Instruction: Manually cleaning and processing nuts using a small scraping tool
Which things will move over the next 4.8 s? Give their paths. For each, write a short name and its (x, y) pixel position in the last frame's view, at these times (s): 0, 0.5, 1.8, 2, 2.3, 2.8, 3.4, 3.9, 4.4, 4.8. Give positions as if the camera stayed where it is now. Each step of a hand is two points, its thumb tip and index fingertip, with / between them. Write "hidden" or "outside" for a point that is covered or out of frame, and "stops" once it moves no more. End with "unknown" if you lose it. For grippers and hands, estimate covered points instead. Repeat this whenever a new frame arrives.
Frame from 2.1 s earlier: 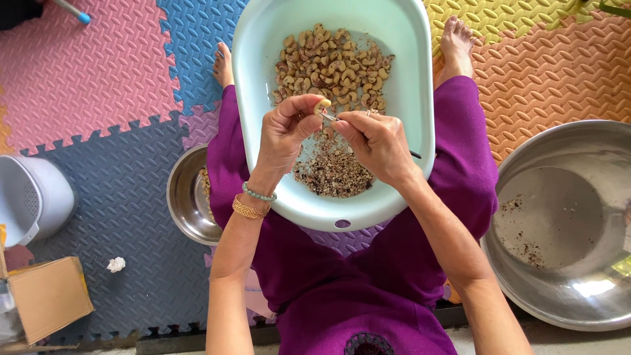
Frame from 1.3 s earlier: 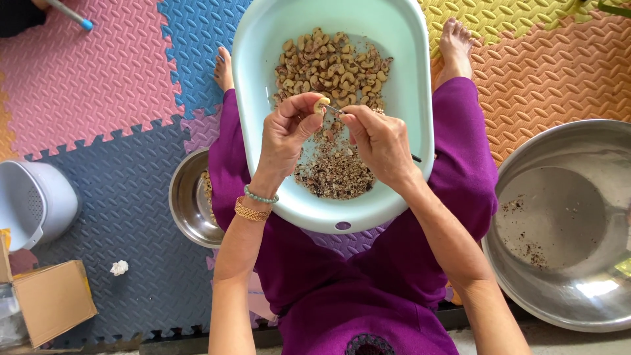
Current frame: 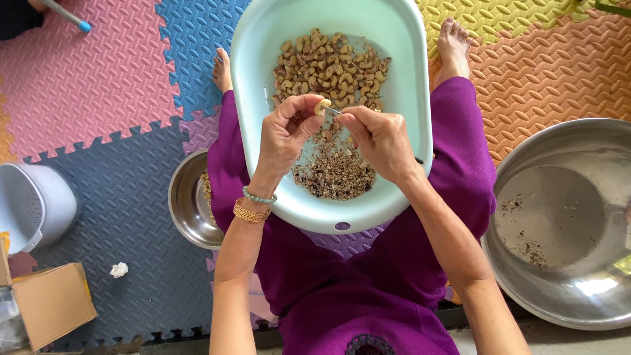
small black-handled scraping knife: (341, 114) (340, 115) (340, 111) (350, 102) (341, 118) (339, 115) (344, 113) (340, 119) (341, 125) (339, 125)
left hand: (325, 119)/(322, 101) (324, 118)/(321, 100) (321, 114)/(315, 98) (321, 114)/(316, 98) (321, 116)/(318, 97) (318, 115)/(317, 98) (315, 112)/(320, 98) (320, 119)/(325, 101) stops
right hand: (346, 117)/(339, 123) (344, 116)/(336, 125) (341, 112)/(339, 104) (350, 107)/(348, 100) (342, 120)/(339, 118) (340, 119)/(338, 112) (346, 118)/(342, 111) (347, 120)/(339, 125) stops

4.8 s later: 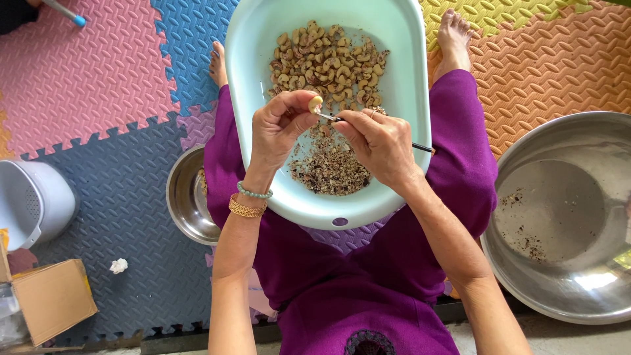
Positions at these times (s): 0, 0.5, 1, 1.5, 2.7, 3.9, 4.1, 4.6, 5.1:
small black-handled scraping knife: (338, 119) (337, 118) (344, 113) (336, 119) (336, 114) (355, 113) (355, 112) (355, 108) (339, 113)
cashew nut: (314, 104) (317, 106) (314, 102) (320, 107) (316, 102) (327, 115) (329, 112) (323, 111) (315, 110)
left hand: (319, 117)/(313, 97) (316, 119)/(314, 102) (309, 113)/(314, 96) (316, 117)/(316, 96) (312, 113)/(314, 96) (322, 123)/(326, 106) (322, 119)/(329, 104) (315, 111)/(318, 100) (306, 108)/(311, 98)
right hand: (342, 122)/(339, 119) (338, 120)/(337, 117) (347, 117)/(338, 114) (340, 121)/(336, 117) (338, 115)/(337, 107) stops

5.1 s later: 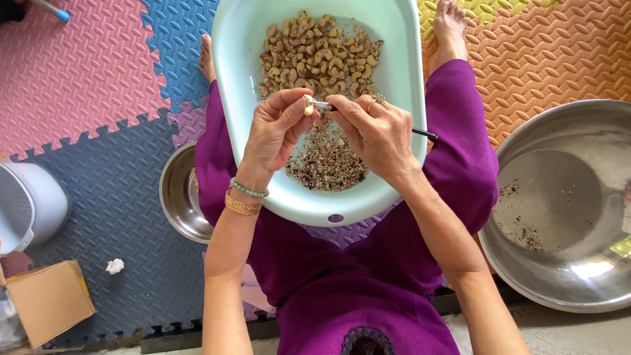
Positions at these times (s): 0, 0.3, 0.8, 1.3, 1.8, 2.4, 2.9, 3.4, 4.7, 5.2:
small black-handled scraping knife: (333, 107) (332, 109) (340, 101) (329, 111) (332, 114) (336, 116) (334, 120) (333, 117) (333, 119) (335, 112)
cashew nut: (309, 105) (307, 107) (321, 112) (315, 105) (316, 110) (317, 114) (314, 110) stops
left hand: (299, 103)/(304, 92) (298, 103)/(300, 96) (315, 112)/(313, 101) (319, 121)/(311, 93) (319, 128)/(313, 98) (320, 129)/(315, 105) (313, 123)/(312, 97) (310, 120)/(310, 96) (319, 124)/(308, 100) (324, 126)/(311, 106)
right hand: (337, 110)/(330, 98) (334, 110)/(328, 99) (336, 105)/(328, 95) (331, 115)/(323, 105) (336, 116)/(327, 104) (340, 119)/(331, 112) (337, 123)/(329, 115) (336, 119)/(329, 107) (333, 120)/(329, 110) (340, 114)/(332, 104)

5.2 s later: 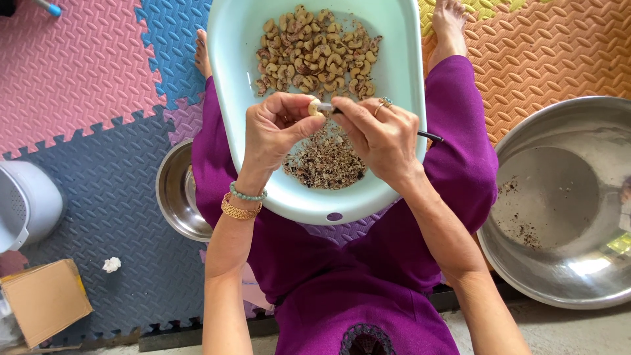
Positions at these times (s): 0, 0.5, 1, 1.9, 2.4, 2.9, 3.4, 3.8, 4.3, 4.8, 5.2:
small black-handled scraping knife: (337, 109) (333, 111) (343, 111) (337, 107) (340, 105) (334, 110) (332, 108) (349, 94) (353, 100) (381, 88) (383, 89)
cashew nut: (314, 107) (316, 108) (320, 102) (311, 91) (311, 94) (313, 97) (310, 96) (320, 103) (305, 92) (146, 182) hidden
left hand: (326, 124)/(313, 103) (327, 123)/(314, 105) (322, 107)/(315, 97) (309, 101)/(301, 89) (312, 101)/(307, 82) (315, 105)/(307, 92) (314, 105)/(307, 93) (314, 105)/(315, 90) (292, 89)/(296, 82) (144, 185)/(131, 170) (297, 96)/(299, 92)
right hand: (342, 112)/(334, 101) (345, 108)/(336, 100) (329, 115)/(329, 102) (337, 111)/(330, 101) (341, 107)/(333, 97) (337, 111)/(333, 101) (339, 108)/(333, 98) (348, 97)/(340, 93) (340, 105)/(337, 94) (362, 97)/(362, 80) (367, 94)/(364, 85)

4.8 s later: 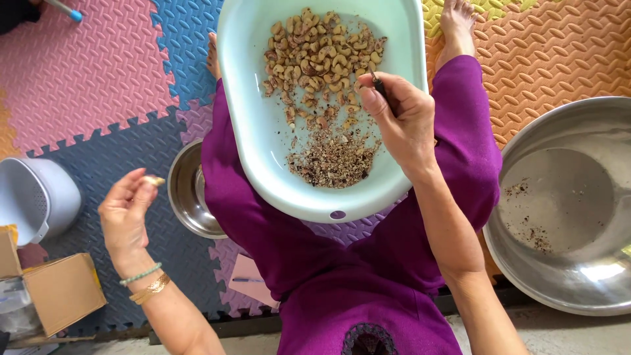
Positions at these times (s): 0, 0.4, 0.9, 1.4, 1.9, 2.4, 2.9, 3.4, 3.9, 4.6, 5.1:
small black-handled scraping knife: (380, 87) (382, 87) (379, 91) (359, 95) (359, 96) (350, 105) (343, 108) (345, 106) (354, 100) (348, 101) (360, 94)
cashew nut: hidden hidden hidden (337, 102) (336, 103) (326, 96) (326, 98) (325, 99) (323, 93) stops
left hand: (151, 184)/(138, 169) (299, 96)/(301, 92) (340, 96)/(341, 89) (340, 108)/(340, 96) (338, 107)/(334, 92) (322, 107)/(316, 84) (326, 111)/(315, 86) (327, 110)/(313, 87) (314, 98)/(313, 84) (316, 96)/(315, 87) (308, 93)/(314, 83)
right hand: (361, 95)/(361, 79) (366, 93)/(363, 84) (365, 98)/(362, 88) (349, 102)/(348, 89) (344, 102)/(347, 96) (351, 107)/(344, 103) (346, 113)/(339, 107) (350, 108)/(345, 98) (353, 104)/(346, 98) (347, 103)/(343, 95) (361, 95)/(360, 80)

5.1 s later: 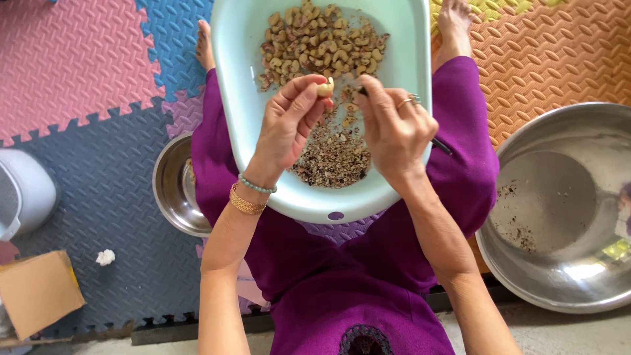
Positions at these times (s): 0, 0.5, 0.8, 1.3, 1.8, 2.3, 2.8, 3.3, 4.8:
small black-handled scraping knife: (364, 92) (378, 97) (381, 98) (390, 97) (388, 97) (384, 96) (364, 112) (356, 110) (345, 133)
cashew nut: (325, 88) (138, 165) hidden hidden hidden hidden hidden hidden hidden
cashew nut: hidden hidden hidden hidden hidden (353, 85) (343, 120) (336, 119) (326, 123)
left hand: (310, 89)/(316, 79) (138, 170)/(135, 169) (187, 175)/(170, 165) (304, 83)/(307, 83) (351, 84)/(354, 86) (355, 91)/(357, 80) (343, 135)/(345, 110) (340, 131)/(339, 107) (326, 134)/(325, 114)
right hand: (365, 93)/(365, 77) (372, 97)/(375, 86) (372, 99)/(378, 87) (378, 96)/(383, 86) (377, 95)/(382, 84) (373, 97)/(379, 85) (343, 120)/(353, 110) (340, 116)/(352, 109) (347, 134)/(342, 132)

